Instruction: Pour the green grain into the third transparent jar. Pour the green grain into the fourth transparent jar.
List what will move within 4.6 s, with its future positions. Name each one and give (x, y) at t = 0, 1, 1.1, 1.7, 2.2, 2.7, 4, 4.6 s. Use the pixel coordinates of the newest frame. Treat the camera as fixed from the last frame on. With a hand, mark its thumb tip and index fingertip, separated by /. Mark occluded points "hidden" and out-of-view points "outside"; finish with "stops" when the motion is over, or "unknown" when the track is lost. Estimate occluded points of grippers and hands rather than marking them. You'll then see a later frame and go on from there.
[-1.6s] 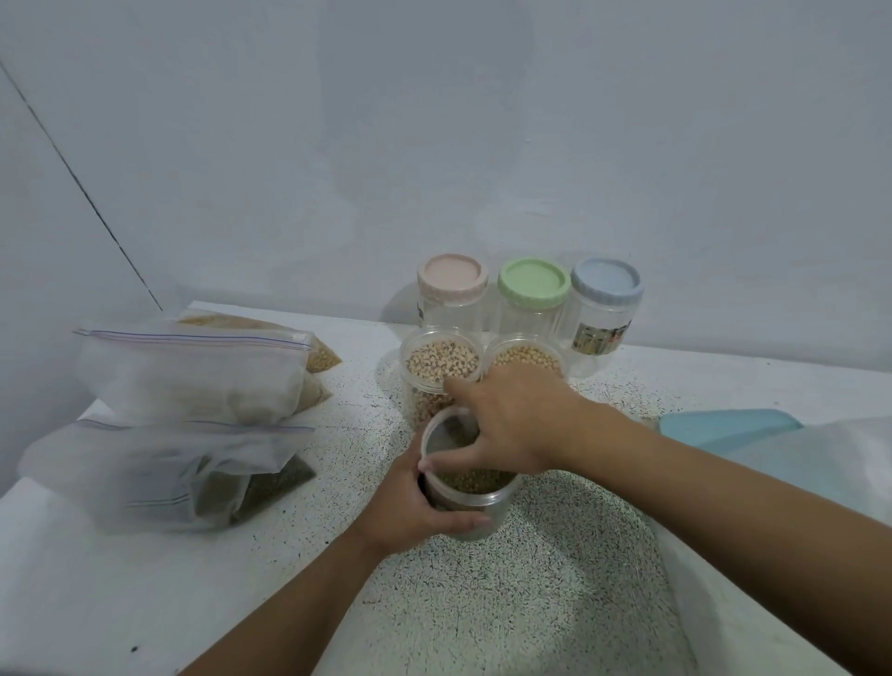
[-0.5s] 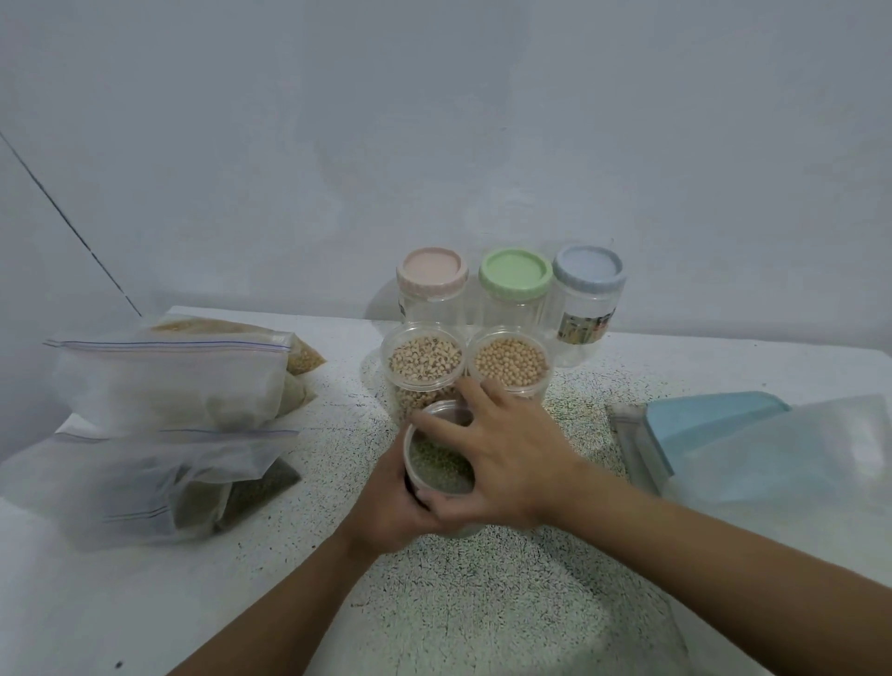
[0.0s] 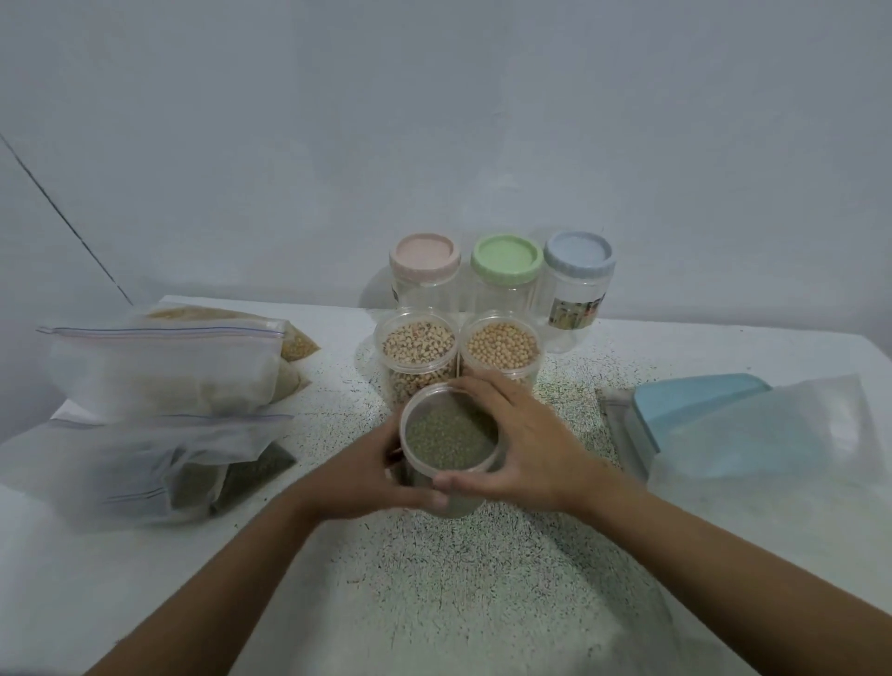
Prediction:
short clear jar of green beans: (450, 449) (573, 416) (580, 408) (589, 375) (599, 362) stops
tall clear jar with label: (573, 301) (573, 301) (573, 301) (573, 301) (573, 301) (574, 299) (419, 429) (438, 452)
pale blue jar lid: (578, 252) (578, 252) (578, 252) (578, 252) (578, 252) (581, 255) (408, 343) (424, 388)
left hand: (447, 498)/(447, 406) (576, 424)/(565, 410) (568, 412)/(563, 408) (556, 387)/(545, 391) (579, 318)/(584, 339) (559, 251)/(559, 252) (438, 464)/(429, 343) (456, 466)/(445, 383)
right hand: (434, 482)/(448, 384) (622, 415)/(599, 397) (626, 403)/(595, 391) (644, 359)/(599, 371) (648, 294)/(641, 286) (555, 286)/(597, 246) (353, 379)/(400, 296) (387, 421)/(408, 365)

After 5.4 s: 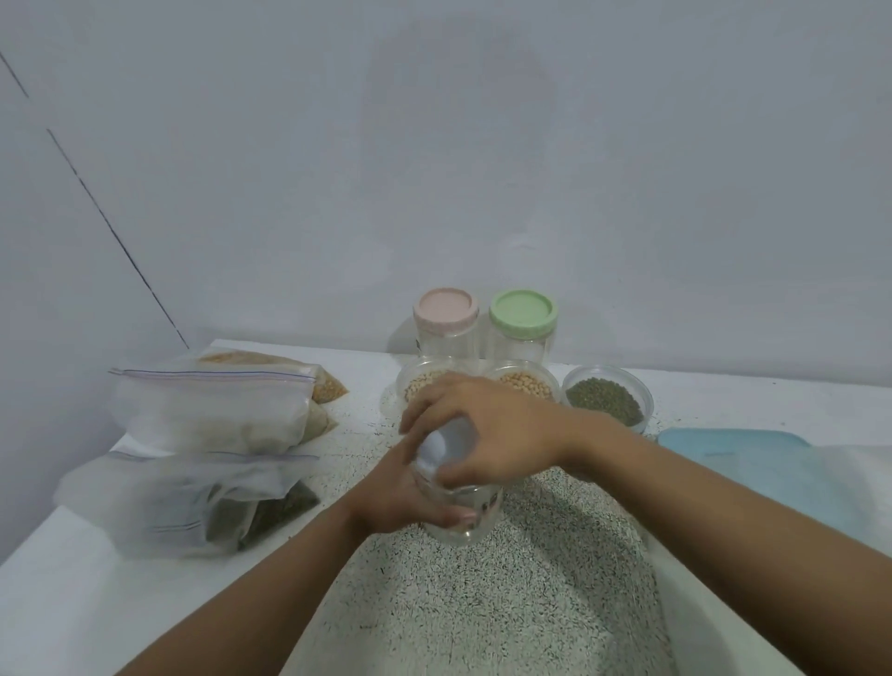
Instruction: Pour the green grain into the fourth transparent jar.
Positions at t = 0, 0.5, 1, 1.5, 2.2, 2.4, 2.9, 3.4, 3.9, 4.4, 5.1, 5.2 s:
tall clear jar with label: (460, 499) (456, 496) (456, 498) (458, 502) (460, 490) (461, 475) (464, 480) (465, 481) (448, 482) stops
pale blue jar lid: (447, 446) (444, 433) (438, 443) (438, 442) (459, 420) (557, 412) (535, 519) stops
zip bag of green beans: (192, 502) (192, 502) (192, 502) (192, 502) (192, 502) (192, 502) (192, 502) (192, 502) (192, 502) (232, 504) (228, 523) (224, 520)
left hand: (473, 504)/(486, 425) (472, 505)/(477, 439) (478, 508)/(482, 453) (475, 506)/(474, 442) (480, 504)/(481, 430) (483, 509)/(471, 434) (483, 524)/(469, 442) (453, 546)/(457, 438) (287, 428)/(268, 435) (183, 453)/(199, 459) (181, 491)/(203, 473) (174, 485)/(172, 475)
right hand: (419, 473)/(395, 446) (389, 444)/(399, 414) (391, 453)/(413, 399) (412, 478)/(401, 432) (443, 456)/(413, 397) (533, 379)/(527, 361) (519, 505)/(501, 464) (521, 499)/(504, 478) (390, 383)/(379, 388) (225, 445)/(233, 450) (215, 494)/(231, 479) (223, 476)/(227, 478)

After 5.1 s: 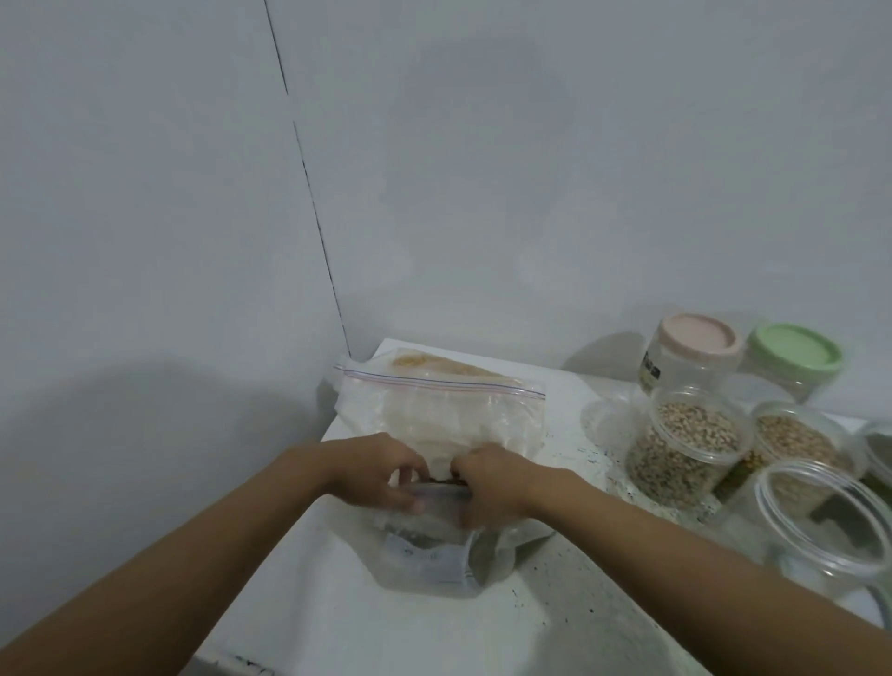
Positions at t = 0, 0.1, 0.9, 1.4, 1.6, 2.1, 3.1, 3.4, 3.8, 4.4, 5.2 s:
zip bag of green beans: (435, 537) (436, 535) (554, 505) (680, 582) (699, 579) (708, 590) (722, 594) (705, 585) (716, 563) outside (687, 473)
left hand: (427, 504)/(431, 485) (418, 497)/(408, 484) (571, 332)/(547, 368) (645, 430)/(631, 448) (642, 411)/(646, 440) (656, 474)/(644, 477) (627, 493)/(606, 516) (629, 496)/(618, 515) (568, 425)/(595, 412) (605, 380)/(605, 389) (470, 445)/(447, 448)
right hand: (461, 512)/(466, 496) (471, 494)/(476, 497) (567, 348)/(573, 340) (629, 388)/(617, 408) (635, 419)/(628, 434) (636, 451)/(635, 465) (603, 380)/(625, 417) (612, 396)/(651, 412) (644, 368)/(671, 402) (779, 264)/(766, 318) (673, 283)/(678, 323)

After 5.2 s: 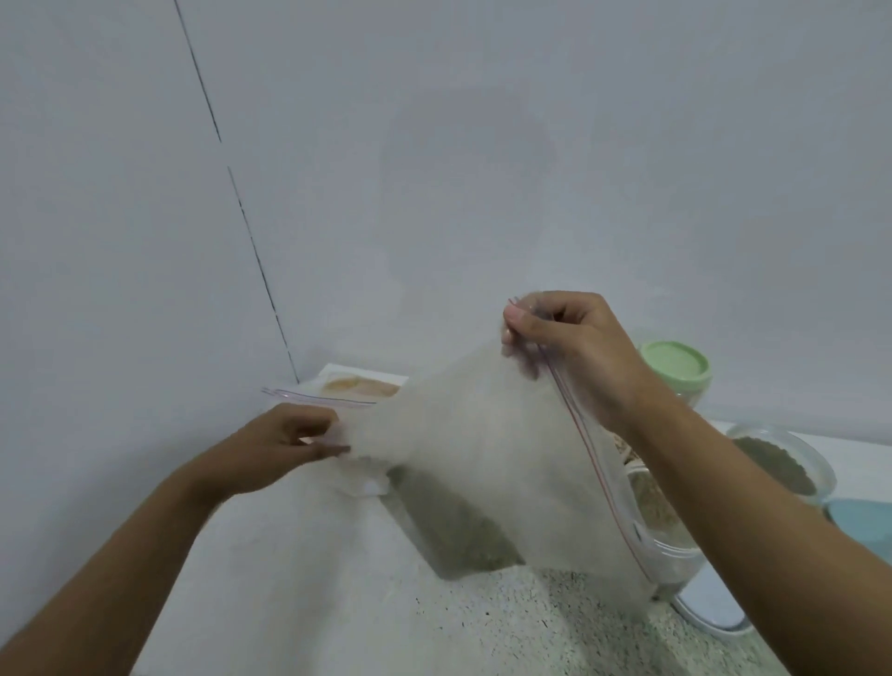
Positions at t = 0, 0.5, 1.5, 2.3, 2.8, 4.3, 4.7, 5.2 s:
zip bag of green beans: (488, 467) (472, 452) (451, 370) (524, 309) (565, 311) (629, 321) stops
left hand: (356, 457)/(339, 461) (318, 384)/(355, 390) (313, 259)/(331, 272) (367, 132)/(387, 156) (415, 120)/(437, 148) (526, 66)/(533, 118) (524, 74)/(535, 124) (531, 81)/(542, 127)
right hand: (505, 308)/(507, 342) (518, 315)/(525, 345) (563, 245)/(553, 266) (717, 150)/(699, 182) (780, 188)/(762, 214) (875, 240)/(871, 271) (872, 244)/(874, 277) (870, 251)/(881, 282)

